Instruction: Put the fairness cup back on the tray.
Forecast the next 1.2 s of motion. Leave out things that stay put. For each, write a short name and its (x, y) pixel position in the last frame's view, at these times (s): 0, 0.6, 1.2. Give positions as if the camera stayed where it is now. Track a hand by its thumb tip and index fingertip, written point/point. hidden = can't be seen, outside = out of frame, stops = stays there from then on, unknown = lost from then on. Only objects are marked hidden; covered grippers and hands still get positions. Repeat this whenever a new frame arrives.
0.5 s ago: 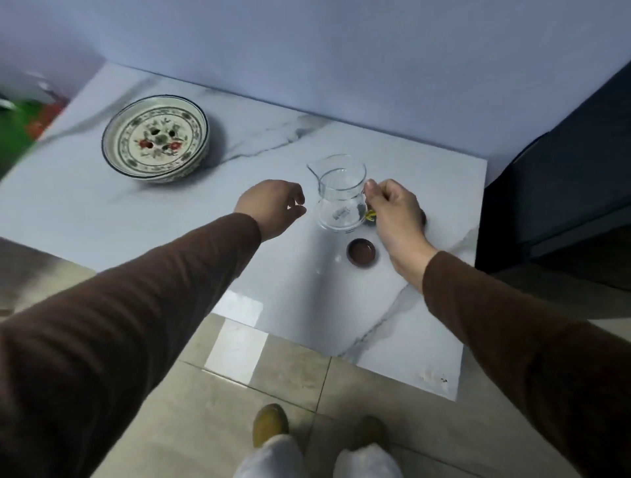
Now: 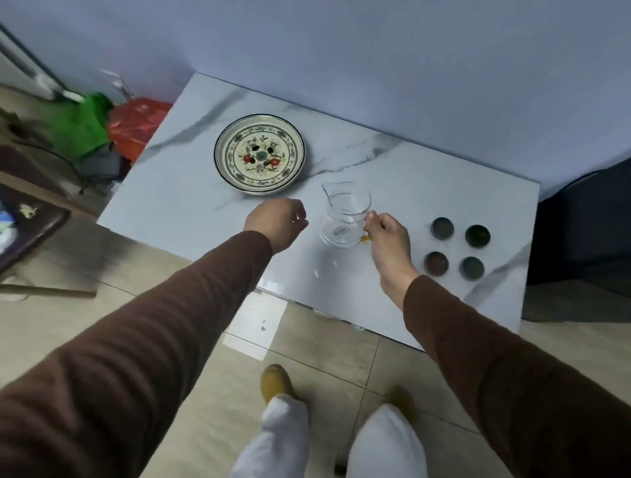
clear glass fairness cup: (345, 215) (282, 166) (251, 135)
left hand: (304, 220)/(302, 218) (243, 172)/(244, 174) (220, 142)/(226, 141)
right hand: (371, 213)/(367, 233) (304, 168)/(296, 182) (268, 143)/(258, 145)

